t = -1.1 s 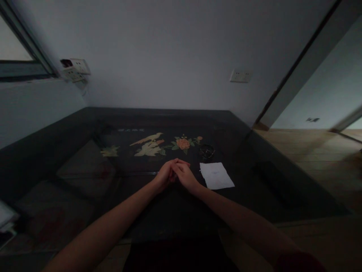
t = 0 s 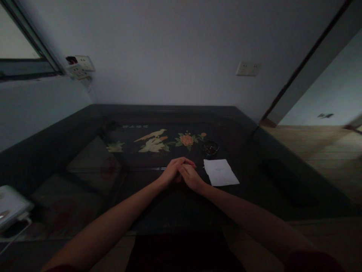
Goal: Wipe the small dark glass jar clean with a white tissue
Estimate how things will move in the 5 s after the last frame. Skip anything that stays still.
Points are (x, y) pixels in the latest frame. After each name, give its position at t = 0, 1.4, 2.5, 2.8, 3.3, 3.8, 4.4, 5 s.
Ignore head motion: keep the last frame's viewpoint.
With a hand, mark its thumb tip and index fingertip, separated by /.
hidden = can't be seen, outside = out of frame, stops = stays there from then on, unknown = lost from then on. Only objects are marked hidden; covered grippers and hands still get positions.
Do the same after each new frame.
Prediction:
left hand: (186, 159)/(194, 165) (186, 159)/(194, 164) (186, 159)/(193, 165) (185, 159)/(193, 166) (185, 159)/(193, 165) (186, 160)/(193, 165) (185, 159)/(192, 165) (183, 156)/(186, 157)
right hand: (177, 164)/(177, 178) (176, 164)/(177, 178) (176, 164)/(176, 179) (176, 164)/(177, 179) (177, 163)/(177, 178) (176, 163)/(176, 178) (175, 162)/(176, 177) (210, 138)/(212, 136)

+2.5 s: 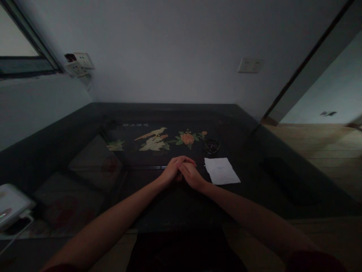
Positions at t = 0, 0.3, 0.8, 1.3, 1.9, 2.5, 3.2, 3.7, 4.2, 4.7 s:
small dark glass jar: (212, 147) (212, 147) (212, 147) (212, 147) (212, 147) (212, 147) (211, 145) (203, 145) (186, 153) (183, 154)
left hand: (186, 157)/(194, 163) (186, 157)/(194, 164) (186, 157)/(194, 163) (187, 158)/(194, 163) (186, 157)/(193, 163) (184, 154)/(187, 155) (181, 155)/(185, 156) (182, 154)/(183, 146) stops
right hand: (177, 162)/(177, 177) (177, 162)/(177, 177) (177, 161)/(177, 177) (177, 162)/(177, 176) (175, 161)/(177, 175) (211, 136)/(213, 134) (207, 151)/(213, 138) (199, 152)/(202, 135) (187, 163)/(186, 139) (182, 166)/(181, 143)

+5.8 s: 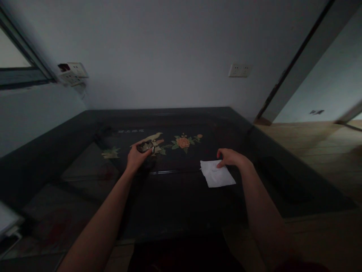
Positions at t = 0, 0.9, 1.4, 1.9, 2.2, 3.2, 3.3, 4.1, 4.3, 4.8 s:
white tissue: (217, 174) (206, 174) (159, 181) (143, 180) (141, 179) stops
right hand: (219, 167)/(218, 159) (208, 163)/(208, 161) (168, 170)/(165, 166) (147, 184)/(147, 172) (140, 190)/(143, 174) (174, 179)/(171, 178) (180, 175)/(180, 177) (178, 176)/(184, 180) stops

